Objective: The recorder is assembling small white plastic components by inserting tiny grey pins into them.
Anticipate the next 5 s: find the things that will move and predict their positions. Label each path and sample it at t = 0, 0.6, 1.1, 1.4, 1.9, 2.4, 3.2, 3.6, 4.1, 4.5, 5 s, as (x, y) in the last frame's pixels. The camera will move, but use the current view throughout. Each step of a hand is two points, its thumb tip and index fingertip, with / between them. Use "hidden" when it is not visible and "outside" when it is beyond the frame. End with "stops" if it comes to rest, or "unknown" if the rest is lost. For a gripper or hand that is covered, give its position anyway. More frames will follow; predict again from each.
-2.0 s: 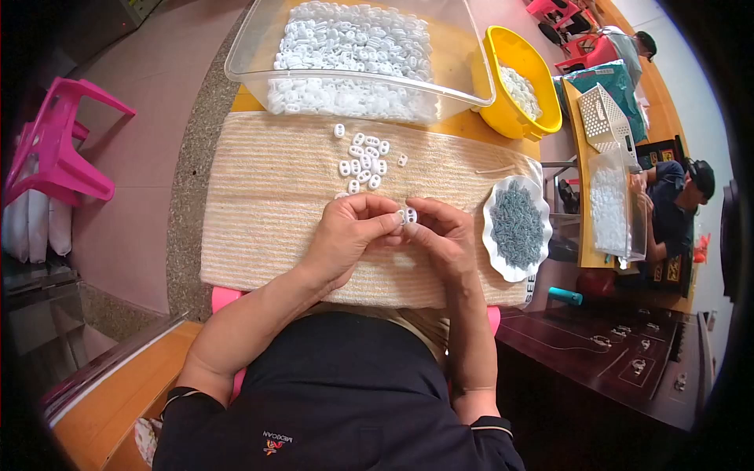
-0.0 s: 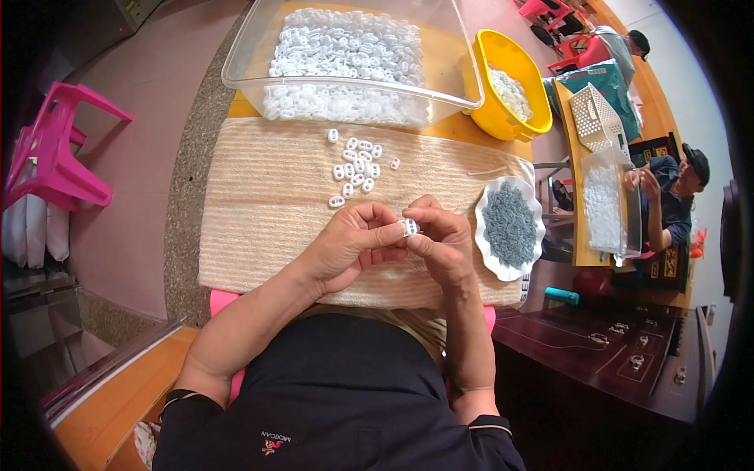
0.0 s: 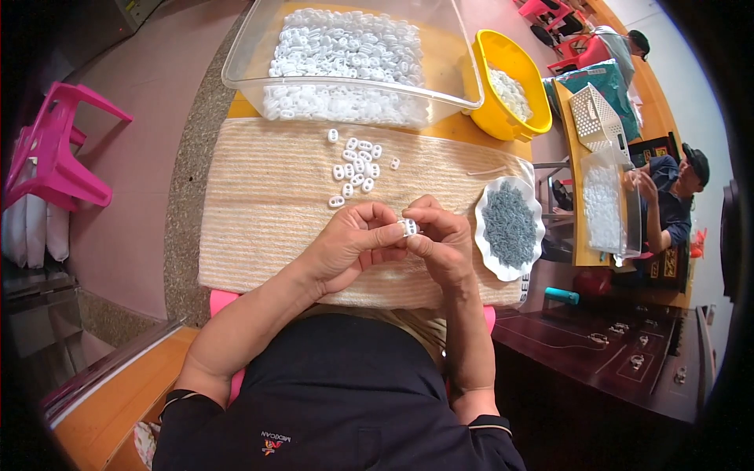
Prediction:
white oval plastic cord lock: (409, 227) (408, 236) (409, 231) (422, 217) (543, 133) hidden hidden hidden hidden hidden hidden
left hand: (398, 227)/(396, 226) (400, 232)/(398, 232) (399, 231)/(399, 226) (396, 223)/(401, 223) (395, 222)/(397, 223) (384, 205)/(385, 208) (337, 166)/(331, 166) (324, 160)/(320, 155) (316, 154)/(310, 152) (323, 158)/(317, 154) (359, 188)/(359, 169)
right hand: (406, 243)/(405, 213) (405, 250)/(404, 221) (404, 246)/(403, 218) (415, 233)/(418, 205) (540, 134)/(546, 122) (455, 187)/(455, 176) (382, 201)/(378, 189) (372, 200)/(368, 187) (354, 210)/(351, 202) (367, 194)/(363, 185) (410, 175)/(412, 161)

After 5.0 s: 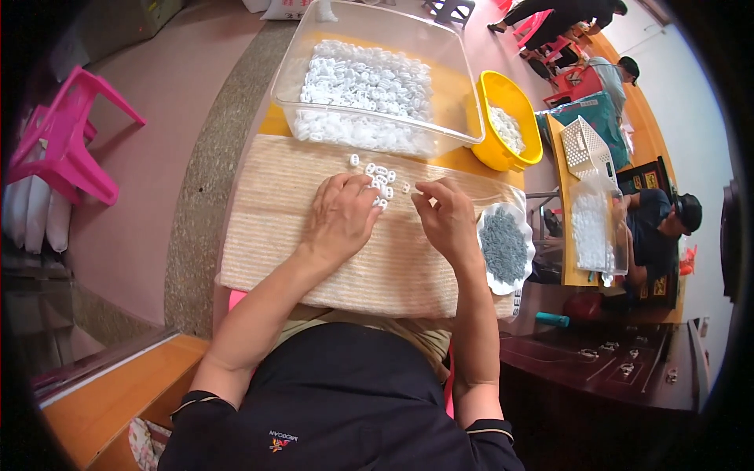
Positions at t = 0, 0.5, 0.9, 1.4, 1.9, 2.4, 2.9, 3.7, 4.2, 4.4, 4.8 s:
left hand: (375, 208)/(375, 191) (373, 211)/(373, 198) (372, 210)/(372, 199) (372, 211)/(371, 202) (371, 209)/(369, 201) (368, 209)/(368, 201) (345, 171)/(342, 159) (345, 168)/(343, 161) (347, 171)/(346, 164) (348, 172)/(347, 162) (389, 199)/(388, 190)
right hand: (419, 198)/(421, 187) (401, 187)/(394, 182) (394, 187)/(390, 183) (383, 183)/(385, 176) (387, 188)/(391, 184) (408, 188)/(409, 179) (410, 185)/(407, 174) (407, 185)/(402, 173) (410, 198)/(408, 187) (408, 196)/(407, 185) (404, 198)/(403, 201)

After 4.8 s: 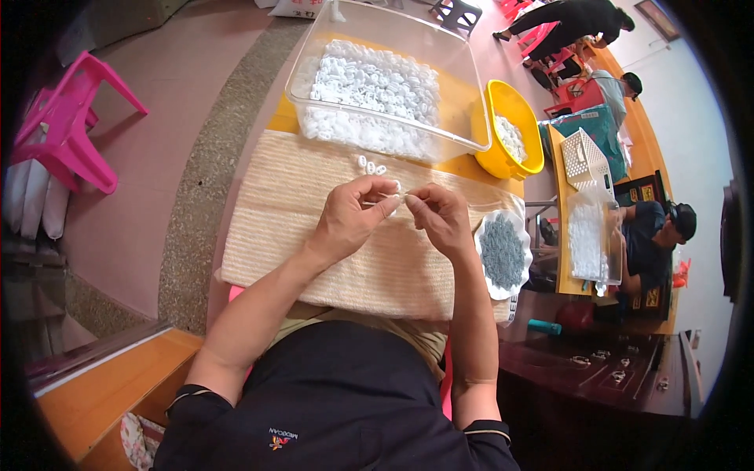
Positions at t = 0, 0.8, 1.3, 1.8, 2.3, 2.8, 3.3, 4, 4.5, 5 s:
small white plastic insert: (402, 198) (407, 207) (406, 215) (412, 232) (415, 232) (414, 233) (414, 234) stops
left hand: (395, 201)/(395, 192) (401, 211)/(406, 203) (403, 219)/(405, 213) (411, 235)/(411, 231) (411, 233)/(414, 228) (410, 236)/(412, 232) (410, 234)/(412, 230) (408, 238)/(413, 231) stops
right hand: (409, 200)/(408, 203) (433, 220)/(437, 213) (432, 226)/(432, 219) (427, 226)/(425, 222) (421, 235)/(418, 231) (419, 241)/(417, 235) (419, 239)/(415, 233) (422, 238)/(417, 232) (420, 238)/(415, 233) (417, 238)/(410, 237)

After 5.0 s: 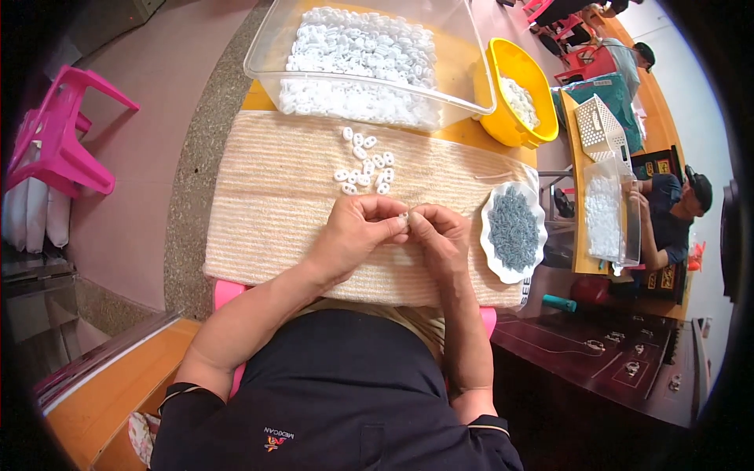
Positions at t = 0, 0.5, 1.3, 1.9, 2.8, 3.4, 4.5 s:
small white plastic insert: (405, 215) (405, 213) (382, 177) (377, 176) (391, 193) (395, 202) (394, 205)
left hand: (405, 221)/(409, 212) (403, 220)/(408, 211) (377, 183)/(380, 173) (371, 178)/(372, 168) (383, 194)/(386, 184) (389, 205)/(393, 195) (389, 209)/(393, 198)
right hand: (413, 217)/(406, 216) (411, 213)/(402, 217) (393, 181)/(394, 171) (392, 183)/(396, 176) (410, 208)/(406, 189) (415, 211)/(410, 193) (403, 222)/(400, 202)

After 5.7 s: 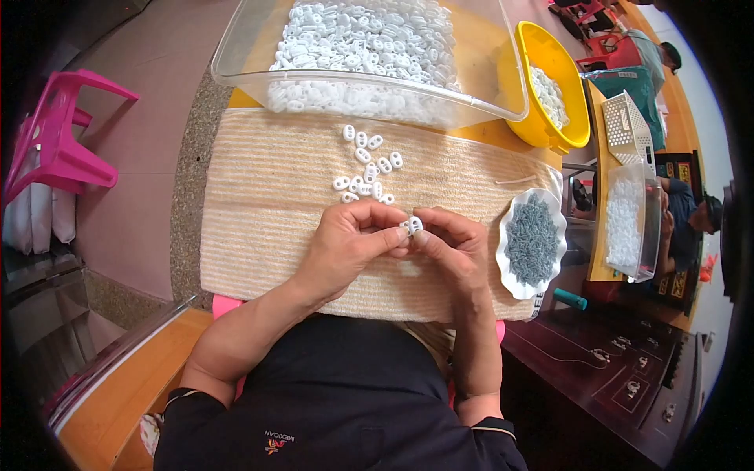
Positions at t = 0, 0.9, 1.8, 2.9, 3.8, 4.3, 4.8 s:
white oval plastic shell: (415, 225) (420, 230) (420, 246) hidden hidden hidden hidden
left hand: (402, 232)/(406, 222) (407, 235)/(414, 223) (413, 248)/(408, 248) (420, 248)/(418, 241) (426, 250)/(424, 245) (426, 249)/(424, 244) (431, 257)/(431, 252)
right hand: (418, 236)/(413, 216) (423, 240)/(417, 219) (418, 258)/(415, 235) (539, 151)/(545, 137) (397, 175)/(395, 157) (406, 70)/(400, 56) (364, 83)/(342, 52)

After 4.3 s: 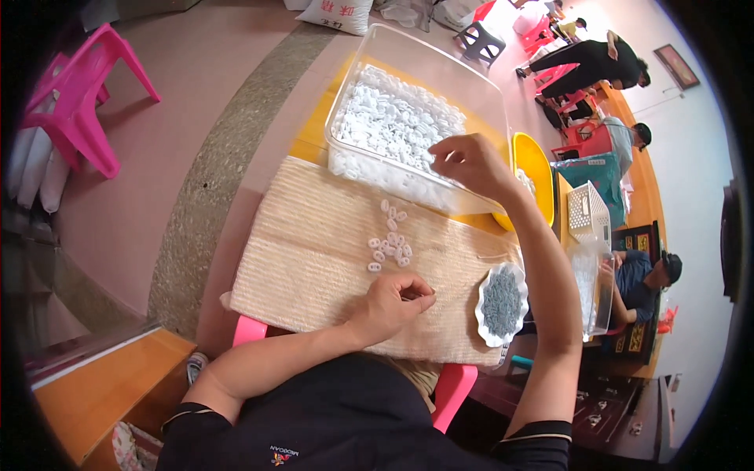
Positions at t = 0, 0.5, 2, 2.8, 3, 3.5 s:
handful of white plastic parts: hidden hidden (398, 123) (513, 160) (495, 214) (432, 251)
left hand: (432, 299)/(428, 296) (434, 305)/(433, 302) (428, 302)/(426, 297) (430, 293)/(426, 294) (427, 291)/(423, 291) (424, 289)/(422, 282)
right hand: (437, 167)/(433, 154) (396, 166)/(384, 136) (392, 124)/(405, 123) (499, 160)/(502, 166) (481, 213)/(484, 218) (425, 251)/(436, 250)

